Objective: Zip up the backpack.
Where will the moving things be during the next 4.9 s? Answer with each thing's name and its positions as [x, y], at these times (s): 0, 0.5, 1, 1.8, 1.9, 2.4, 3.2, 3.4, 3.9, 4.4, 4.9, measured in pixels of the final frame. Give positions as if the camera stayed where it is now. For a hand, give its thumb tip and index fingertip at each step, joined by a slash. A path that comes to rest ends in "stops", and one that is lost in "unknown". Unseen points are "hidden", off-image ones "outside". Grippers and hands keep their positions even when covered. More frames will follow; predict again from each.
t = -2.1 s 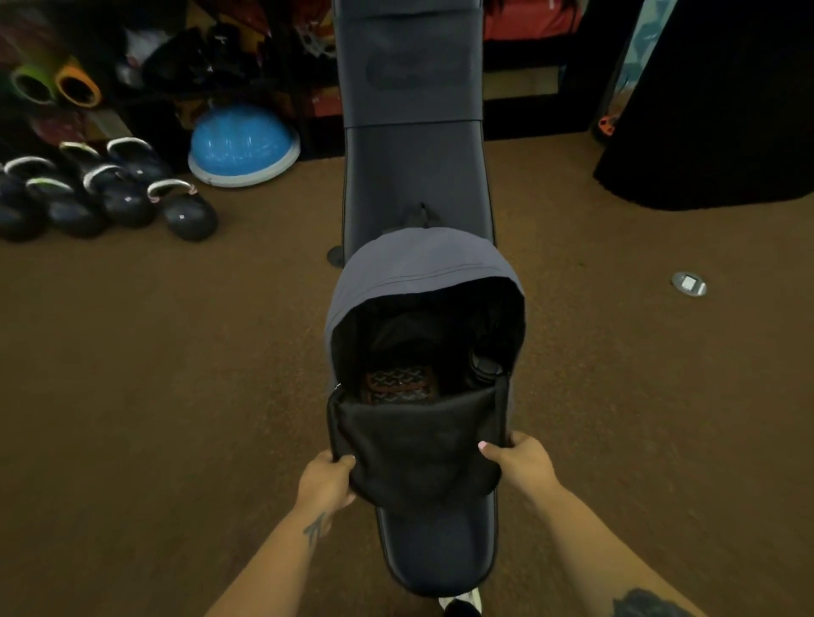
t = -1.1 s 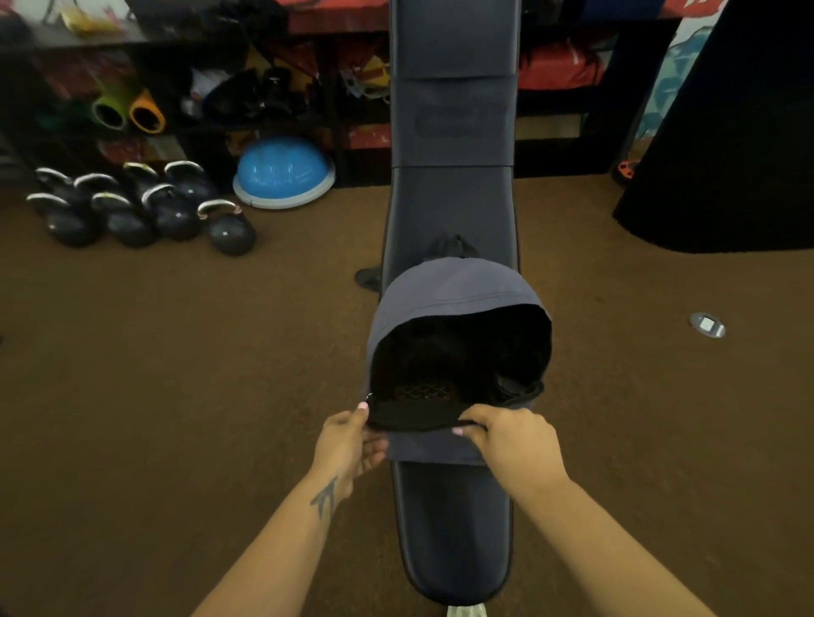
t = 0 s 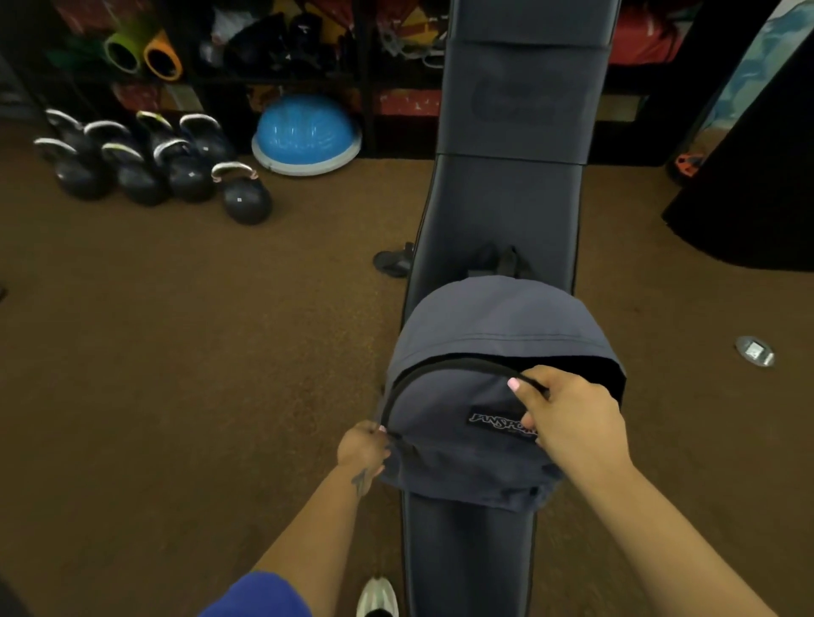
blue-gray JanSport backpack: [496, 392] [497, 398] [503, 392] [504, 389] [505, 388] [508, 378] [505, 378] stops
left hand: [383, 435]/[389, 436] [370, 416]/[380, 420] [376, 405]/[377, 420] [373, 402]/[381, 405] [373, 399]/[380, 401] [384, 389]/[384, 385] [391, 369]/[388, 374] [393, 368]/[388, 378] [400, 361]/[401, 357] [418, 358]/[428, 344] [433, 337]/[438, 356]
right hand: [515, 374]/[512, 378] [496, 385]/[503, 359] [385, 426]/[385, 406] [377, 423]/[384, 419] [380, 416]/[387, 415] [393, 400]/[399, 411] [398, 381]/[404, 398] [403, 375]/[411, 391] [421, 365]/[427, 364] [421, 370]/[425, 375] [447, 364]/[453, 362]

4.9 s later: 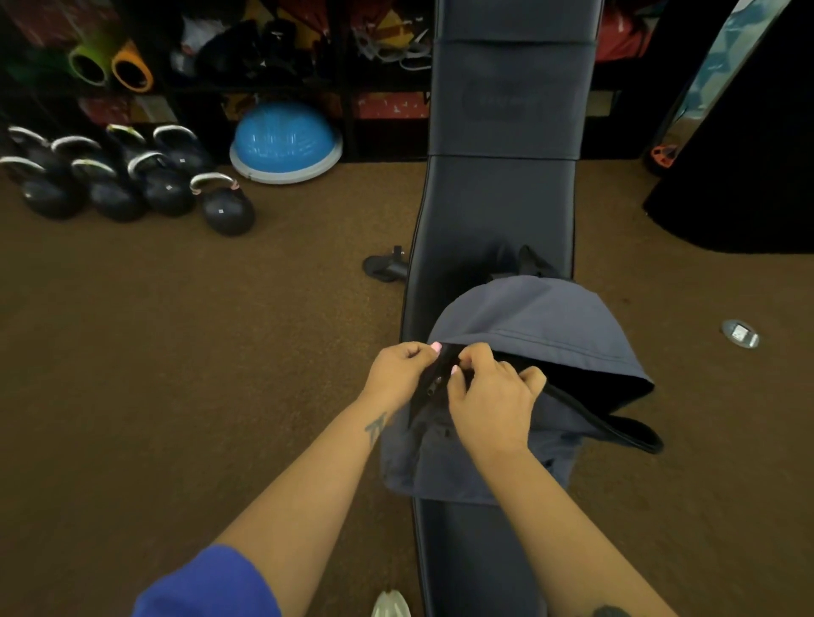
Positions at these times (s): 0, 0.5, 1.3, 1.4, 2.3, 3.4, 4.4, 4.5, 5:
left hand: [440, 344]/[447, 363] [435, 347]/[431, 347] [429, 388]/[429, 370] [433, 386]/[433, 371] [420, 385]/[415, 384] [507, 334]/[501, 330] [511, 320]/[512, 322] [514, 323]/[511, 323] [503, 329]/[502, 332]
right hand: [457, 371]/[463, 368] [440, 402]/[433, 388] [431, 358]/[430, 362] [433, 359]/[432, 364] [459, 338]/[458, 347] [523, 318]/[513, 329] [532, 329]/[532, 343] [542, 328]/[543, 343] [611, 329]/[606, 346]

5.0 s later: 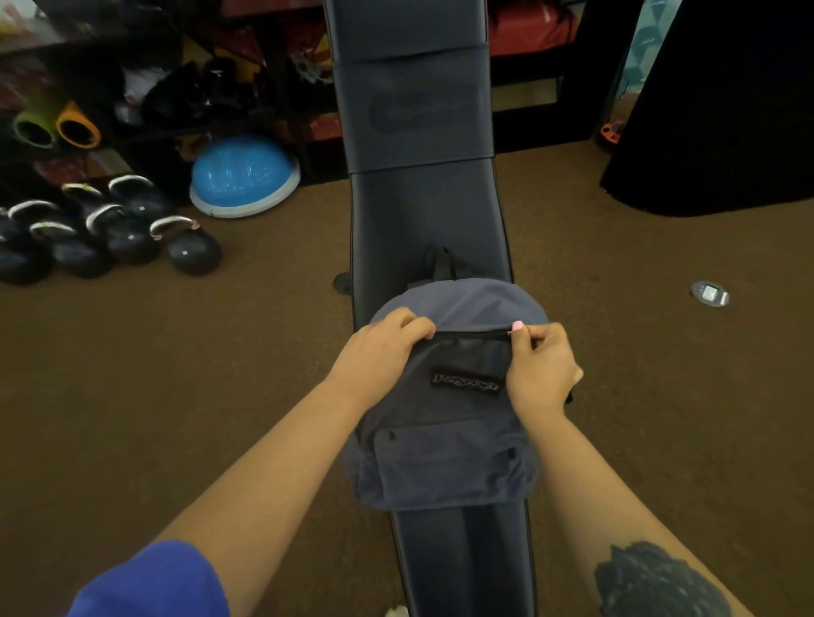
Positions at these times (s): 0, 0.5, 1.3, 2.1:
blue-gray JanSport backpack: [453, 392] [461, 387] [469, 385] [458, 380]
left hand: [418, 337]/[425, 338] [436, 329]/[441, 324] [536, 324]/[521, 323] [528, 312]/[515, 311]
right hand: [528, 319]/[526, 336] [566, 329]/[561, 339] [570, 334]/[564, 346] [556, 390]/[551, 399]

